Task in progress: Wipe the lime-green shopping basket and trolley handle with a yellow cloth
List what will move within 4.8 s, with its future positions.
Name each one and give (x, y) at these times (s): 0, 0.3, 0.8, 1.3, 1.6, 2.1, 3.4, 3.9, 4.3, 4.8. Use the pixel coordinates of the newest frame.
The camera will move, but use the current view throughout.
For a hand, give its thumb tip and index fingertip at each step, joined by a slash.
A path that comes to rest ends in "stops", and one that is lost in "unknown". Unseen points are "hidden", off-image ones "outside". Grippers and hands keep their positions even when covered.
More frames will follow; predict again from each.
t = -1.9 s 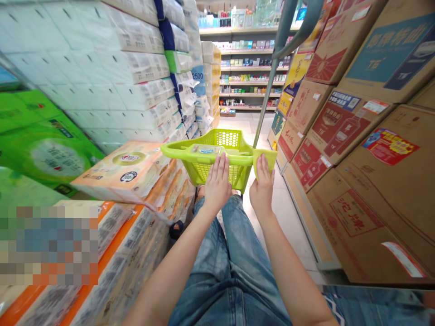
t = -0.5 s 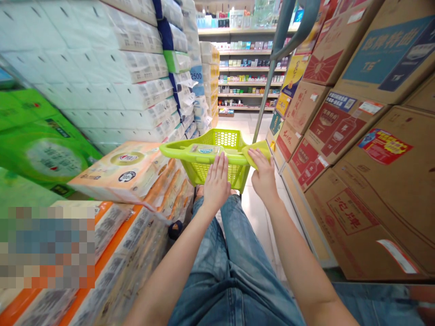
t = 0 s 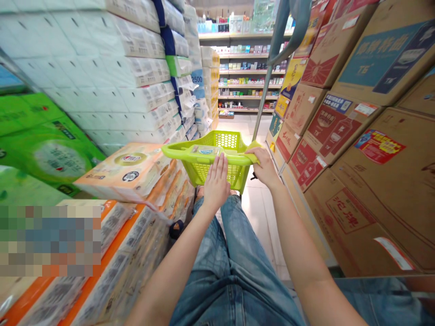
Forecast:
lime-green shopping trolley: (216, 157) (214, 157) (219, 155) (227, 147) (231, 139) (240, 144) (226, 170) (220, 168) (219, 167) (221, 163)
yellow cloth with black trim: (253, 150) (249, 156) (251, 160) (247, 145) (240, 136) (227, 134) (239, 166) (236, 165) (232, 164) (232, 164)
left hand: (225, 182)/(227, 159) (217, 183)/(218, 161) (217, 183)/(214, 164) (218, 166)/(218, 146) (212, 148)/(214, 135) (209, 134)/(207, 131) (166, 153)/(165, 142) (161, 157)/(159, 146) (157, 158)/(155, 147) (187, 185)/(200, 176)
right hand: (256, 165)/(245, 156) (250, 171)/(238, 161) (248, 178)/(237, 167) (243, 161)/(235, 150) (232, 150)/(227, 139) (217, 145)/(213, 136) (238, 167)/(231, 164) (235, 167)/(229, 164) stops

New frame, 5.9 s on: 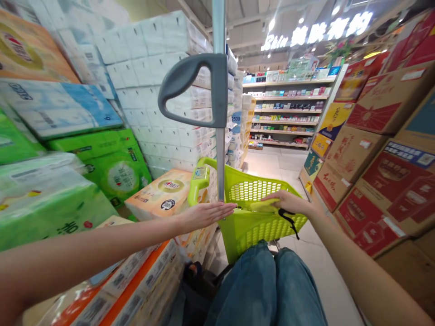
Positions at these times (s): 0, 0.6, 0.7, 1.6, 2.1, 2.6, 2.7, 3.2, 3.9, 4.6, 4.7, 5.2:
lime-green shopping trolley: (250, 206) (250, 219) (252, 219) (252, 212) (254, 211) (252, 217) (252, 216) (253, 213) (252, 218) (254, 218) (254, 217) (253, 212)
yellow cloth with black trim: (268, 206) (221, 181) (223, 186) (222, 137) (223, 159) (225, 184) (225, 184) (224, 146) (222, 185) (224, 185) (223, 181) (225, 168)
right hand: (273, 205)/(260, 203) (225, 199)/(209, 194) (227, 208)/(212, 205) (229, 158)/(207, 155) (231, 179)/(211, 182) (230, 201)/(214, 202) (234, 202)/(219, 205) (227, 166)/(209, 168) (226, 197)/(209, 197) (228, 197)/(210, 195) (228, 195)/(209, 193) (228, 180)/(210, 174)

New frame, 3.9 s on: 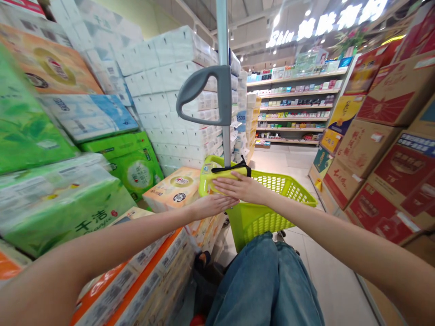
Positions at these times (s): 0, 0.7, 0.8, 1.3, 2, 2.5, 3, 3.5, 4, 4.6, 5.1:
yellow cloth with black trim: (227, 177) (228, 177) (227, 173) (229, 161) (228, 150) (228, 167) (229, 164) (229, 149) (229, 171) (228, 139) (230, 176)
right hand: (231, 188)/(216, 187) (232, 188)/(216, 184) (232, 185)/(215, 183) (231, 172)/(215, 165) (232, 158)/(214, 151) (232, 177)/(216, 174) (232, 174)/(217, 167) (233, 159)/(218, 152) (232, 181)/(218, 175) (233, 149)/(214, 140) (232, 184)/(218, 179)

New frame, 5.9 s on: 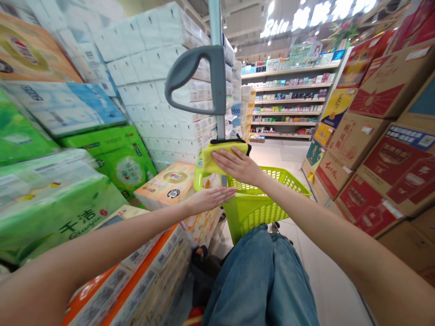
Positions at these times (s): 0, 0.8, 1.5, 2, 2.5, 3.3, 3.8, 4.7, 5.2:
yellow cloth with black trim: (224, 158) (222, 132) (222, 140) (223, 171) (222, 134) (221, 138) (224, 170) (224, 174) (223, 129)
right hand: (228, 167)/(211, 161) (227, 141)/(208, 131) (230, 150)/(211, 145) (227, 181)/(213, 179) (227, 145)/(208, 138) (227, 148)/(209, 142) (227, 181)/(214, 176) (229, 184)/(214, 182) (228, 141)/(210, 132)

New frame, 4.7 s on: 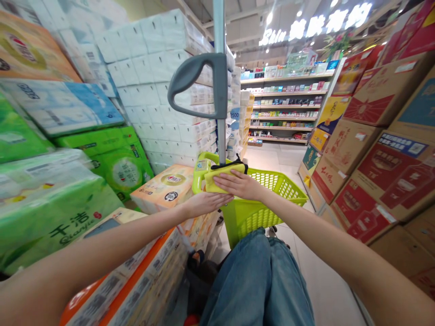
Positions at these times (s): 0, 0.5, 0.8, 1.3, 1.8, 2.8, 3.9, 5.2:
yellow cloth with black trim: (224, 177) (224, 133) (223, 161) (224, 147) (222, 170) (222, 176) (222, 166) (220, 139)
right hand: (229, 187)/(214, 185) (228, 144)/(211, 135) (228, 172)/(212, 169) (228, 158)/(211, 152) (226, 181)/(212, 177) (228, 186)/(213, 186) (229, 176)/(212, 177) (224, 148)/(207, 139)

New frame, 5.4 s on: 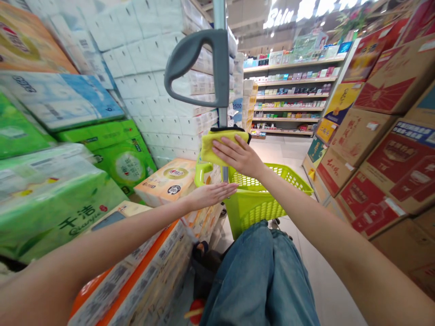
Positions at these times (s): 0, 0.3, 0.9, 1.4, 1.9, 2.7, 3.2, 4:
yellow cloth with black trim: (224, 147) (224, 167) (223, 141) (223, 149) (224, 158) (222, 141) (222, 149) (223, 157)
right hand: (227, 158)/(211, 151) (228, 178)/(214, 176) (227, 151)/(211, 143) (228, 158)/(212, 154) (227, 169)/(212, 165) (226, 152)/(211, 143) (228, 158)/(211, 155) (227, 168)/(211, 165)

